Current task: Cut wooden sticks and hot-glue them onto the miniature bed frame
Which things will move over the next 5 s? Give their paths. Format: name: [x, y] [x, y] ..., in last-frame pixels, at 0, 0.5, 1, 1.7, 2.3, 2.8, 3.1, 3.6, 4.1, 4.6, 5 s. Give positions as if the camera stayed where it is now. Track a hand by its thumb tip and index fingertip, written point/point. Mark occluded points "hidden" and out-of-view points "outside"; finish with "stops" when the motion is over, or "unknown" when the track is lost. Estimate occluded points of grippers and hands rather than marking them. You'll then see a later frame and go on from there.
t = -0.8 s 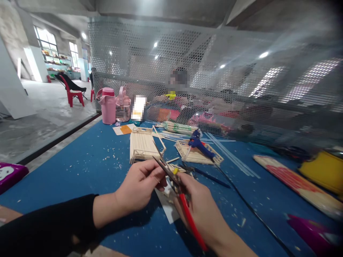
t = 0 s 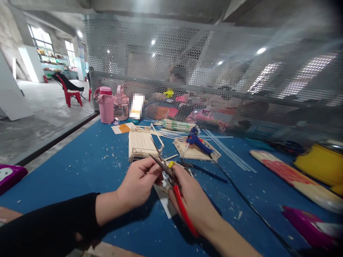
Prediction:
scissors with red and yellow handles: [173, 178] [174, 179] [179, 173] [196, 162] [213, 161] [208, 163] [203, 165] [195, 165] [202, 165] [201, 160] [207, 158]
short wooden stick piece: [162, 169] [161, 170] [163, 165] hidden hidden hidden hidden [170, 173] [172, 174] [172, 180] [173, 184]
left hand: [166, 164]/[165, 174] [160, 166]/[162, 176] [166, 162]/[163, 172] [153, 176]/[149, 182] [139, 171]/[141, 176] [166, 194]/[166, 197] [169, 190]/[167, 196] [169, 173]/[168, 177] [174, 177]/[174, 172] [178, 205]/[177, 207] [174, 225]/[171, 228]
right hand: [171, 185]/[166, 178] [172, 186]/[175, 187] [177, 182]/[175, 177] [184, 167]/[184, 164] [196, 164]/[197, 163] [194, 165]/[195, 164] [189, 166]/[190, 164] [169, 176]/[169, 174] [174, 173]/[175, 171] [180, 164]/[182, 170] [184, 160]/[189, 165]

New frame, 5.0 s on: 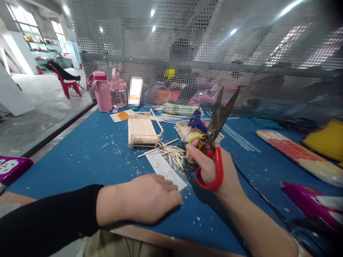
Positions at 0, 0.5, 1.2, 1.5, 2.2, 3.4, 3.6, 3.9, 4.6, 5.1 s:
scissors with red and yellow handles: [210, 140] [197, 149] [195, 151] [196, 153] [175, 157] [176, 157] [176, 157] [175, 159] [176, 161] [179, 156]
short wooden stick piece: [173, 167] [173, 172] [169, 160] [171, 165] [162, 153] [163, 149] [161, 149] [162, 150] [162, 154] [160, 147]
left hand: [174, 203]/[172, 206] [168, 175]/[168, 177] [170, 160]/[167, 166] [180, 164]/[175, 176] [167, 148]/[164, 153] [168, 148]/[163, 153] [167, 146]/[163, 156] [164, 150]/[162, 161] [166, 152]/[161, 166] [166, 147]/[162, 157]
right hand: [184, 144]/[190, 148] [174, 154]/[178, 155] [171, 159]/[176, 157] [171, 163]/[175, 159] [162, 169]/[172, 159] [176, 167]/[175, 167] [177, 167]/[176, 163] [176, 169]/[171, 160] [176, 168]/[177, 166] [177, 168]/[174, 161]

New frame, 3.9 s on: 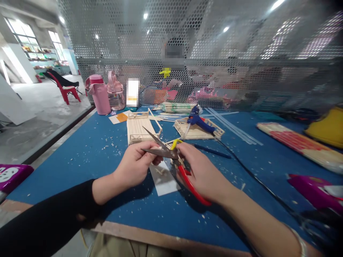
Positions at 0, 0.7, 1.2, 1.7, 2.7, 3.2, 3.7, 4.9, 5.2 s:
scissors with red and yellow handles: [176, 156] [176, 159] [180, 153] [176, 157] [178, 154] [192, 141] [190, 142] [197, 151] [193, 149]
short wooden stick piece: [161, 148] [161, 152] [159, 145] [160, 150] [166, 151] [170, 154] [165, 149] [170, 160] [162, 147]
left hand: [163, 148]/[162, 159] [165, 150]/[160, 164] [165, 144]/[161, 155] [159, 150]/[159, 162] [163, 149]/[164, 160] [167, 158]/[173, 157] [169, 148]/[165, 155] [176, 156]/[172, 171] [165, 144]/[162, 152]
right hand: [177, 167]/[172, 158] [177, 166]/[177, 164] [179, 166]/[174, 159] [176, 167]/[172, 160] [173, 161]/[176, 163] [167, 157]/[171, 152] [169, 150]/[171, 157] [168, 161]/[173, 159] [182, 152]/[182, 152]

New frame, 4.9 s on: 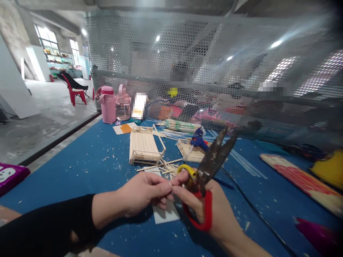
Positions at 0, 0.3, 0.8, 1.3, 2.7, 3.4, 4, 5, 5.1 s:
scissors with red and yellow handles: [200, 181] [195, 175] [177, 180] [177, 183] [177, 184] [178, 184] [178, 185] [179, 185] [183, 183]
short wooden stick piece: [171, 186] [165, 170] [162, 172] [162, 173] [162, 175] [162, 174] [163, 176] [164, 176] [167, 179]
left hand: [179, 184]/[172, 197] [169, 169]/[164, 175] [168, 169]/[161, 182] [162, 175]/[163, 185] [160, 172]/[163, 183] [161, 172]/[163, 186] [161, 177]/[163, 191] [164, 173]/[162, 189] [166, 176]/[166, 187]
right hand: [169, 186]/[174, 184] [183, 177]/[183, 177] [179, 188]/[172, 176] [177, 189]/[172, 185] [177, 193]/[178, 193] [177, 191]/[176, 188] [181, 192]/[177, 188] [179, 193]/[183, 195] [173, 188]/[177, 190]

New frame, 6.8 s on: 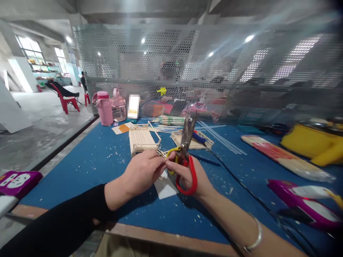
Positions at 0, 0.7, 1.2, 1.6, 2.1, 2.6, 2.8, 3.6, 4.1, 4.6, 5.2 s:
scissors with red and yellow handles: [184, 151] [184, 154] [174, 164] stops
short wooden stick piece: [166, 161] [167, 159] [161, 154] [161, 155] [161, 156] stops
left hand: [166, 164]/[164, 166] [163, 159]/[164, 163] [164, 152]/[164, 159] [163, 154]/[161, 159] [160, 156]/[163, 158] [159, 157]/[164, 159] [160, 156]/[164, 160] [160, 155]/[162, 164] [158, 157]/[162, 165] [163, 157]/[164, 167] [165, 157]/[163, 168]
right hand: [165, 161]/[169, 160] [167, 159]/[171, 160] [162, 173]/[170, 169] [164, 174]/[171, 166] [162, 175]/[171, 170] [162, 175]/[172, 170] [163, 176]/[175, 172] [163, 177]/[172, 167] [164, 178]/[173, 168] [166, 178]/[178, 173] [167, 175]/[181, 171]

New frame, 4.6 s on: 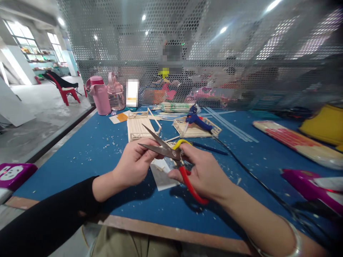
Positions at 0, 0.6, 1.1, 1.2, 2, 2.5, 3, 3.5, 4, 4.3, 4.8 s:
scissors with red and yellow handles: [177, 156] [178, 154] [176, 152] [176, 153] [176, 155] [207, 141] [213, 164] [206, 158] [212, 162] [217, 165] [227, 171]
short wooden stick piece: [159, 147] [160, 147] [160, 144] [160, 144] [161, 146] [145, 127] [162, 160] hidden hidden hidden [159, 147]
left hand: [162, 146]/[163, 157] [164, 146]/[161, 158] [165, 146]/[160, 145] [163, 147]/[159, 144] [165, 147]/[164, 147] [149, 128]/[147, 130] [163, 161]/[163, 169] [164, 156]/[162, 168] [165, 156]/[163, 167] [165, 155]/[162, 166] [161, 145]/[157, 157]
right hand: [165, 169]/[180, 163] [166, 166]/[183, 161] [164, 165]/[175, 156] [163, 165]/[174, 155] [164, 167]/[175, 158] [193, 144]/[201, 155] [217, 173]/[223, 175] [181, 151]/[175, 150] unknown

